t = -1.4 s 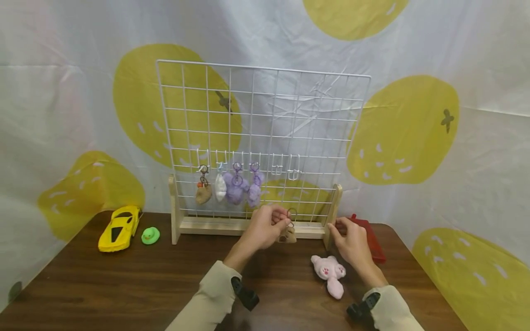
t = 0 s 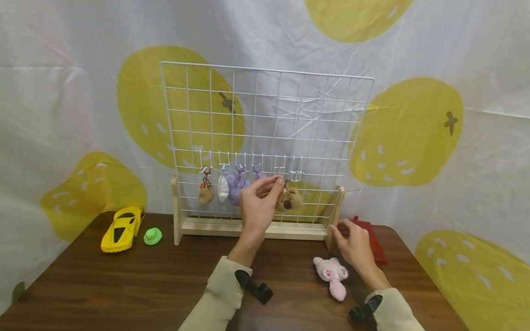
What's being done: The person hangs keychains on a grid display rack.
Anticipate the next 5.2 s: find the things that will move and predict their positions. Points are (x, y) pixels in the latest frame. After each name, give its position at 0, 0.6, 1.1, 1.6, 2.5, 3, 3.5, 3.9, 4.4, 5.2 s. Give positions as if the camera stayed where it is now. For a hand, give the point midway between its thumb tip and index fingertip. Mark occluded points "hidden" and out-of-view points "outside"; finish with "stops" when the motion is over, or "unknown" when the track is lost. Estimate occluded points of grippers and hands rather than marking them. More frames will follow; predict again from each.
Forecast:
brown plush animal keychain: (289, 200) (292, 195) (294, 195) (294, 191) (281, 191) stops
pink plush bunny keychain: (332, 275) (332, 275) (332, 275) (332, 275) (332, 275) (332, 275) (332, 275) (330, 275) (332, 279) (320, 276)
left hand: (285, 178) (285, 176) (286, 174) (284, 175) (281, 173) (311, 216) (319, 243) (319, 259) (319, 264) (304, 263)

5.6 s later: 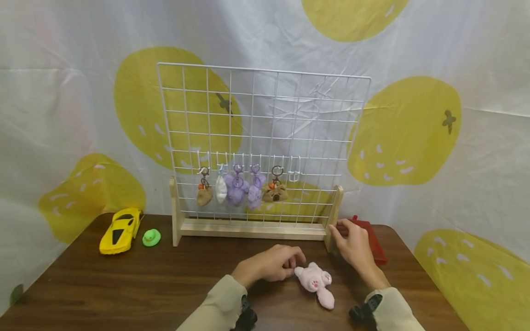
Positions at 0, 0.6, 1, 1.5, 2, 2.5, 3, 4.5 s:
pink plush bunny keychain: (315, 280) (315, 281) (310, 272) (300, 258) (297, 251) (298, 239) (312, 211) (301, 198)
left hand: (300, 262) (302, 261) (302, 248) (303, 235) (299, 226) (302, 210) (304, 189) (297, 176)

